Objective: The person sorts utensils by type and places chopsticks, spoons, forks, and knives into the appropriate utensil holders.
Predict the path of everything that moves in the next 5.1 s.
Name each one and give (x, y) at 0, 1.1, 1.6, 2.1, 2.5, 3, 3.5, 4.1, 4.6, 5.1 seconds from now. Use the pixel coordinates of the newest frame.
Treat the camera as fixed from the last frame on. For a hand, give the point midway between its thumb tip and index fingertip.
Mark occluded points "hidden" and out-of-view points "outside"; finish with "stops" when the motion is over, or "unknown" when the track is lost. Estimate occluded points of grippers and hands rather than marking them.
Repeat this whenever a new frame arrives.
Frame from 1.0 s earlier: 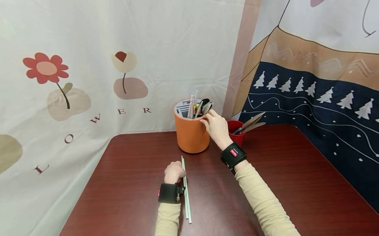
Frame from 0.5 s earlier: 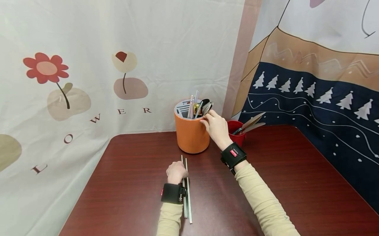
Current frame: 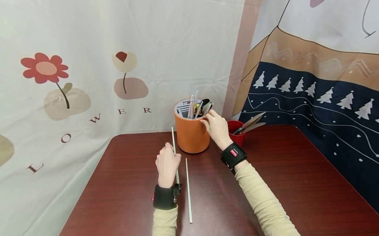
pale green chopstick: (175, 155) (172, 120) (180, 109) (180, 105) (187, 109) stops
pale green chopstick: (188, 189) (188, 189) (188, 189) (188, 189) (188, 189) (188, 189) (188, 189) (188, 191) (185, 179) (180, 155)
left hand: (174, 154) (174, 118) (181, 110) (183, 109) (185, 122) (185, 143) (187, 167) (188, 178) (185, 169) (179, 152)

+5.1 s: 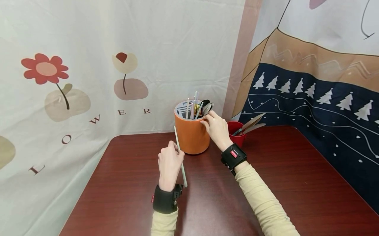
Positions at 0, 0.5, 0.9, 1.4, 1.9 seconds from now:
pale green chopstick: (180, 156) (177, 133) (170, 116) (181, 106) hidden
left hand: (179, 152) (177, 134) (172, 117) (182, 108) unknown

